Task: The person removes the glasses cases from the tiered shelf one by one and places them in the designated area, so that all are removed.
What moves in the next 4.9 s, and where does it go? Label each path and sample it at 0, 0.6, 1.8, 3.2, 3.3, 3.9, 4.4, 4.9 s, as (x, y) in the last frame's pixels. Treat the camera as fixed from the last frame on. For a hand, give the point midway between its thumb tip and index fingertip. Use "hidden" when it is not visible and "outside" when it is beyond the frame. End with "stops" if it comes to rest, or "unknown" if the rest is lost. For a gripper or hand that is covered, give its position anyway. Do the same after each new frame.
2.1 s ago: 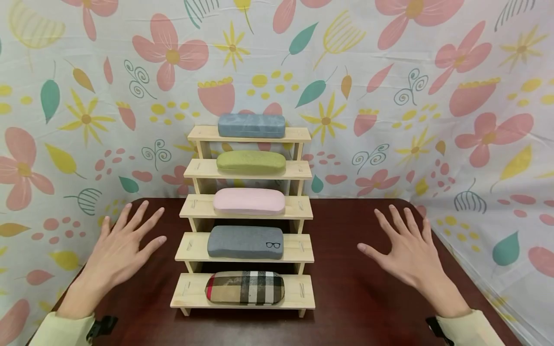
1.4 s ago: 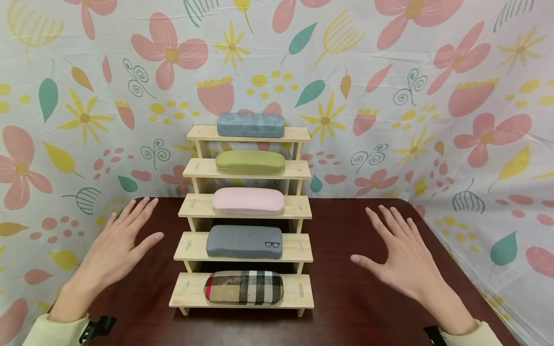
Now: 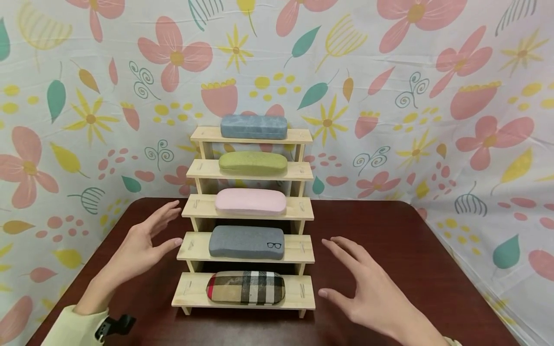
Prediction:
right hand: (329, 267) (301, 289) (281, 286) (277, 287) stops

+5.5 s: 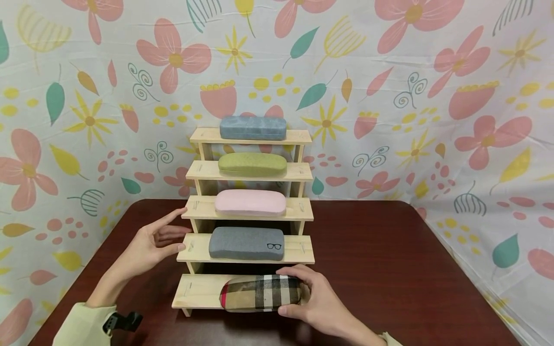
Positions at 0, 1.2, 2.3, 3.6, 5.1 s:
plaid glasses case: (261, 293) (284, 284) (334, 252) (355, 234) (345, 223)
right hand: (285, 291) (310, 282) (362, 252) (381, 232) (366, 220)

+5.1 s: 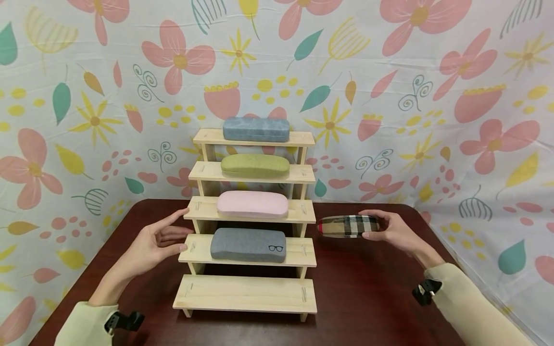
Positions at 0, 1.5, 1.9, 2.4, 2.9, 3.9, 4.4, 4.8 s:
plaid glasses case: (348, 226) (340, 222) stops
right hand: (369, 223) (358, 219) (357, 220) (356, 221) (356, 222) (356, 223) (360, 221) (369, 221)

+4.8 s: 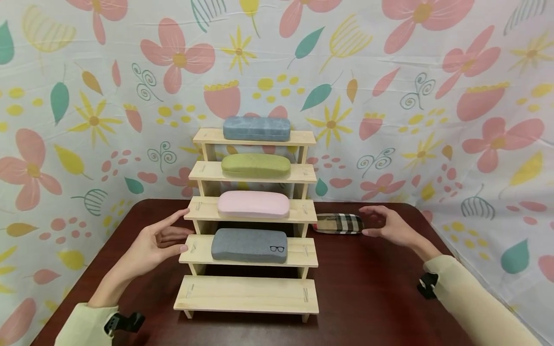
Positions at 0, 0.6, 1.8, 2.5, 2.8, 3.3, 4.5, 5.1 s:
gray glasses case with glasses logo: (249, 245) (249, 245) (249, 245) (249, 245) (250, 245) (255, 246) (259, 248) (260, 248)
right hand: (370, 221) (369, 232) (316, 252) (288, 246) (286, 246) (291, 246) (281, 245) (282, 246)

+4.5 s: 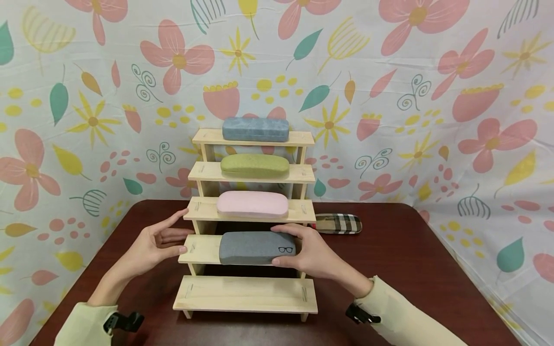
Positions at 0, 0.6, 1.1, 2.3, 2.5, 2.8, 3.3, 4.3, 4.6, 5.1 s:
gray glasses case with glasses logo: (258, 248) (259, 248) (260, 248) (285, 252) (294, 252) (310, 250) (337, 244) (357, 240) (353, 242) (347, 243)
right hand: (280, 244) (281, 246) (281, 246) (307, 250) (316, 249) (331, 248) (360, 241) (378, 238) (372, 239) (365, 240)

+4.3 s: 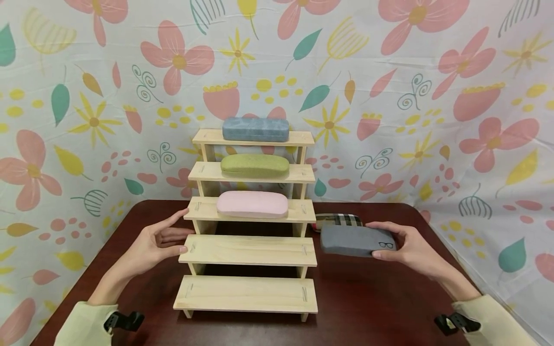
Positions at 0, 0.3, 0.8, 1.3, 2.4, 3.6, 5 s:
gray glasses case with glasses logo: (357, 240) (353, 242) (347, 243) stops
right hand: (378, 238) (372, 239) (366, 240) (363, 241) (362, 242) (365, 242) (366, 240)

